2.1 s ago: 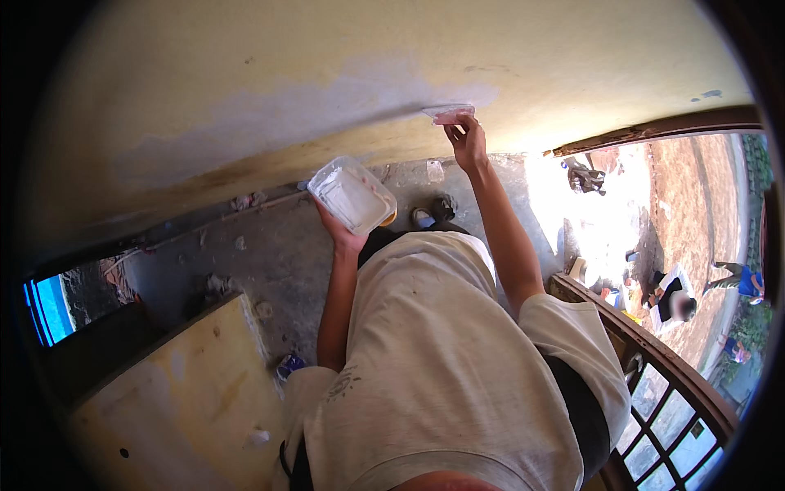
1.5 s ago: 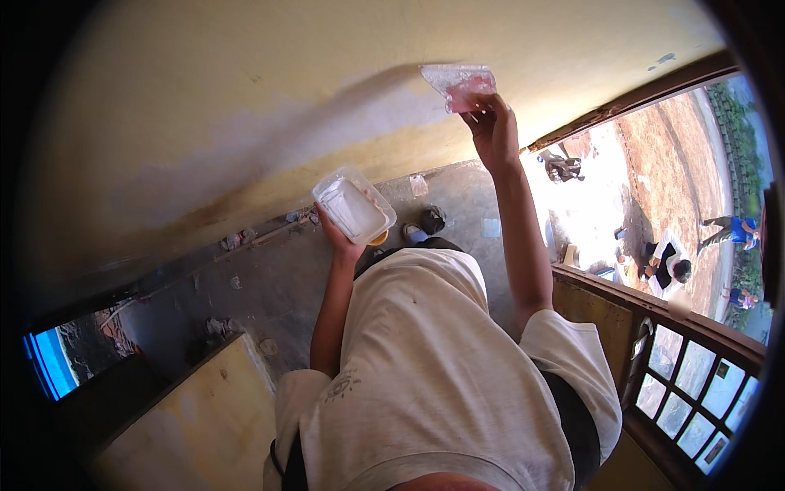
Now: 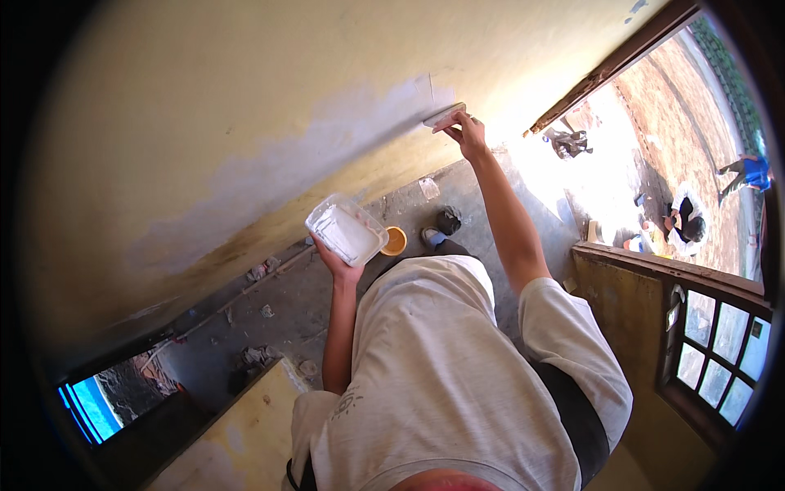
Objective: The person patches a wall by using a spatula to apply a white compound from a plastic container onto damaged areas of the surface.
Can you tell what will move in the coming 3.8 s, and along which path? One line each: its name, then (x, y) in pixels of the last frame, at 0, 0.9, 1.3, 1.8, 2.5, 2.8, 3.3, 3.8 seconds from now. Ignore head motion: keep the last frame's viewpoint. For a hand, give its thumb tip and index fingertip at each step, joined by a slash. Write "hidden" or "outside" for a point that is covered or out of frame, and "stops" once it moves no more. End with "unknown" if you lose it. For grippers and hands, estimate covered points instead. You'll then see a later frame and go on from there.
clear plastic container of white compound: (346, 231) (361, 226) (357, 226) (349, 221) (339, 226) stops
red plastic spatula: (445, 117) (398, 128) (399, 72) (390, 91) (358, 98) (384, 104) (351, 91) (413, 127)
left hand: (312, 230)/(334, 209) (328, 231)/(347, 208) (323, 235)/(341, 210) (315, 227)/(335, 204) (305, 231)/(326, 208) (304, 230)/(326, 207) (305, 226)/(326, 204) (307, 223)/(328, 202)
right hand: (458, 114)/(449, 116) (412, 121)/(402, 125) (431, 77)/(420, 80) (409, 81)/(393, 92) (379, 83)/(368, 93) (407, 101)/(396, 99) (379, 79)/(369, 83) (417, 123)/(415, 124)

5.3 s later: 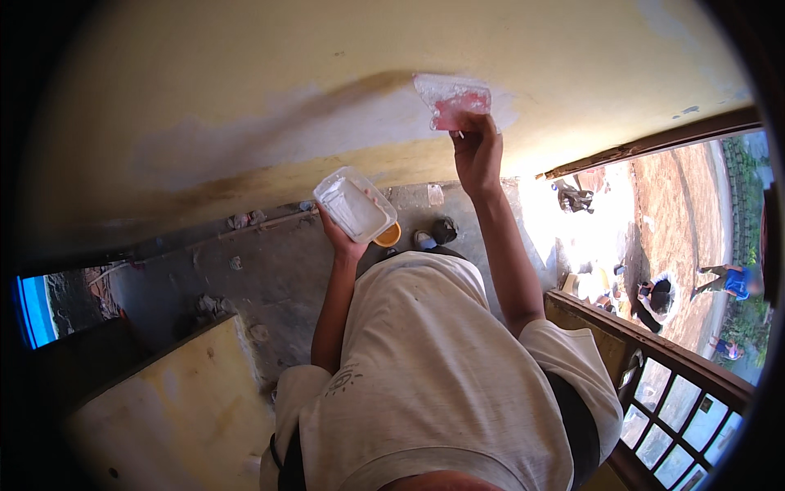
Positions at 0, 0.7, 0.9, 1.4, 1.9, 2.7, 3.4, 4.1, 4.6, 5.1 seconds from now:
clear plastic container of white compound: (355, 205) (356, 204) (357, 214) (370, 221) (377, 222) (392, 214) (459, 190) (449, 198) stops
red plastic spatula: (455, 99) (436, 79) (396, 176) (384, 222) (387, 222) (427, 206) (519, 157) (514, 128) (497, 140) (501, 157)
left hand: (319, 202)/(343, 183) (320, 195)/(348, 177) (323, 200)/(353, 184) (334, 209)/(368, 192) (341, 210)/(378, 196) (360, 199)/(398, 184) (428, 180)/(453, 164) (419, 196)/(435, 177) stops
right hand: (474, 113)/(466, 115) (463, 100)/(446, 96) (420, 180)/(414, 167) (388, 209)/(393, 208) (389, 212)/(395, 211) (453, 202)/(445, 200) (531, 161)/(519, 159) (523, 131)/(518, 128) (503, 142)/(499, 142) (511, 153)/(504, 153)

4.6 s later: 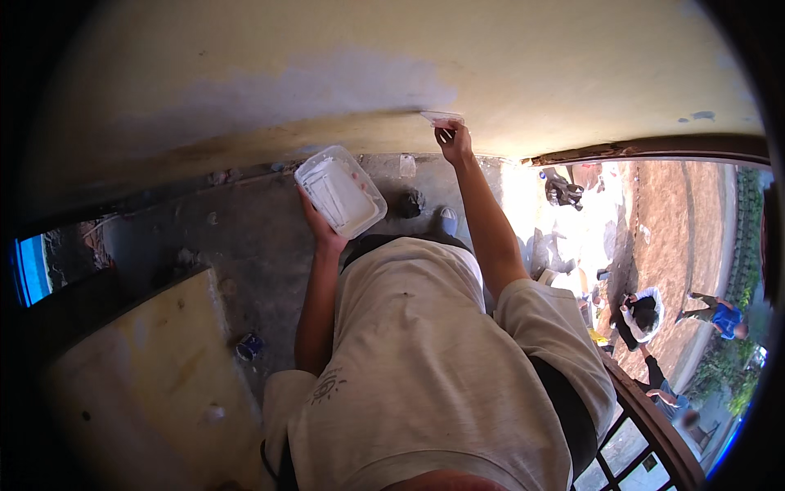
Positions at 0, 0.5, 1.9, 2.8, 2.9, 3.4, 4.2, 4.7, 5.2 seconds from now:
clear plastic container of white compound: (340, 193) (344, 194) (359, 196) (308, 223) (306, 222) (296, 226) (295, 234) stops
red plastic spatula: (443, 119) (439, 140) (433, 133) (300, 230) (295, 234) (284, 229) (286, 247) (283, 249) (276, 252)
left hand: (300, 186)/(332, 165) (302, 189)/(335, 166) (314, 196)/(355, 168) (269, 227)/(306, 194) (265, 227)/(304, 193) (258, 225)/(293, 195) (258, 234)/(292, 207) stops
right hand: (450, 121)/(445, 121) (452, 136)/(445, 136) (464, 152)/(465, 137) (305, 227)/(295, 181) (296, 229)/(284, 185) (292, 219)/(283, 174) (284, 237)/(281, 202) (283, 239)/(278, 204) (278, 242)/(263, 207)

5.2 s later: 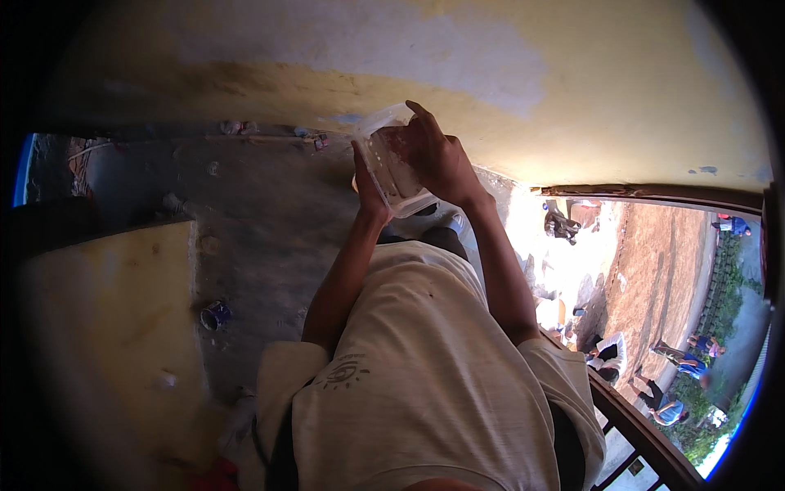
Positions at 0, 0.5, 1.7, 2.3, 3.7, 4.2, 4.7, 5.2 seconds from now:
left hand: (351, 146)/(394, 131) (352, 147)/(396, 131) (351, 152)/(389, 137) (354, 152)/(391, 138) (358, 158)/(391, 142) (356, 155)/(392, 140) (347, 161)/(382, 140) (345, 161)/(380, 141)
right hand: (406, 148)/(413, 105) (416, 154)/(417, 107) (407, 162)/(402, 114) (409, 162)/(390, 113) (418, 172)/(400, 122) (419, 161)/(412, 125) (422, 162)/(421, 122) (405, 171)/(400, 135)

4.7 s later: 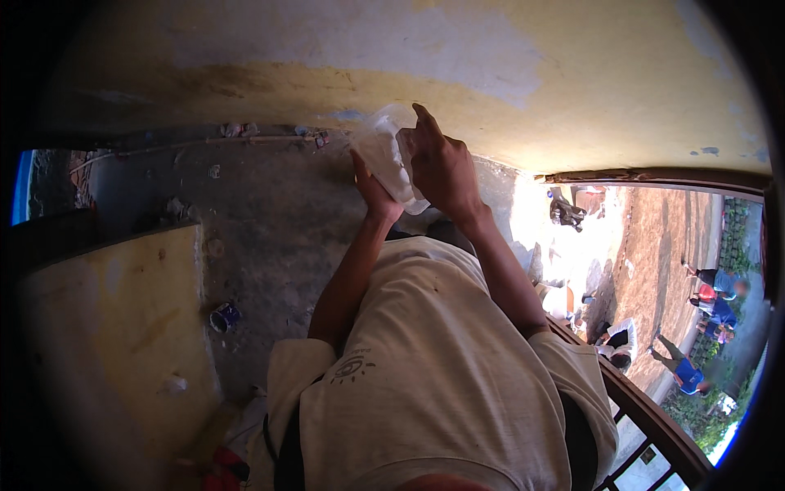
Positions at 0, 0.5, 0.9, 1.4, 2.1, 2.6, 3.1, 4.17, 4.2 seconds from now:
clear plastic container of white compound: (392, 158) (387, 160) (399, 162) (403, 155) (395, 167) (396, 155) (435, 144) (463, 147) (460, 146)
red plastic spatula: (408, 151) (397, 152) (412, 141) (407, 172) (404, 148) (399, 133) (454, 119) (486, 134) (483, 134)
left hand: (348, 153)/(382, 131) (346, 153)/(380, 132) (356, 146)/(393, 131) (359, 145)/(408, 133) (352, 146)/(392, 132) (348, 148)/(383, 122) (391, 139)/(421, 115) (422, 140)/(446, 119) (421, 140)/(444, 119)
right hand: (423, 150)/(420, 110) (407, 160)/(400, 124) (426, 147)/(412, 113) (416, 181)/(390, 148) (415, 157)/(400, 120) (412, 136)/(394, 106) (466, 123)/(447, 92) (489, 136)/(472, 103) (487, 137)/(469, 104)

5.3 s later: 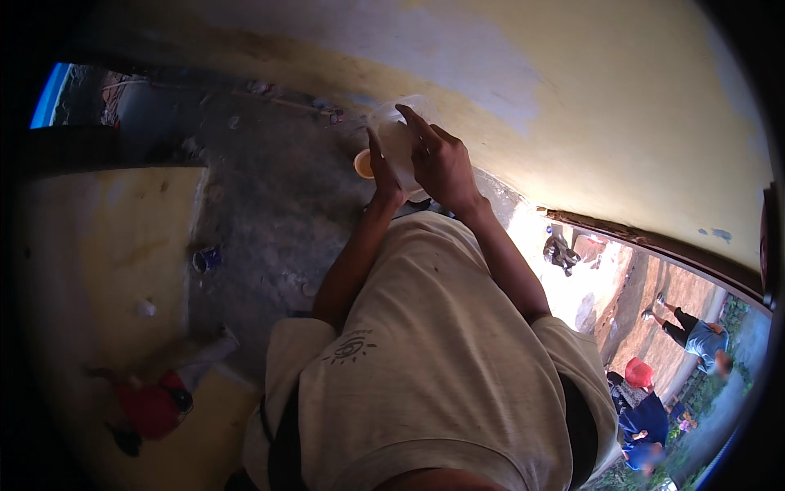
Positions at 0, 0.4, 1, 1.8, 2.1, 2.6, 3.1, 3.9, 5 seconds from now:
red plastic spatula: (415, 140) (416, 135) (415, 148) (420, 145) (422, 127) (416, 131) (416, 124) (413, 131) (413, 136)
right hand: (424, 142)/(412, 108) (423, 135)/(416, 102) (425, 153)/(408, 117) (424, 143)/(410, 112) (431, 133)/(421, 101) (425, 137)/(415, 109) (423, 123)/(416, 98) (414, 125)/(413, 102) (414, 135)/(419, 109)

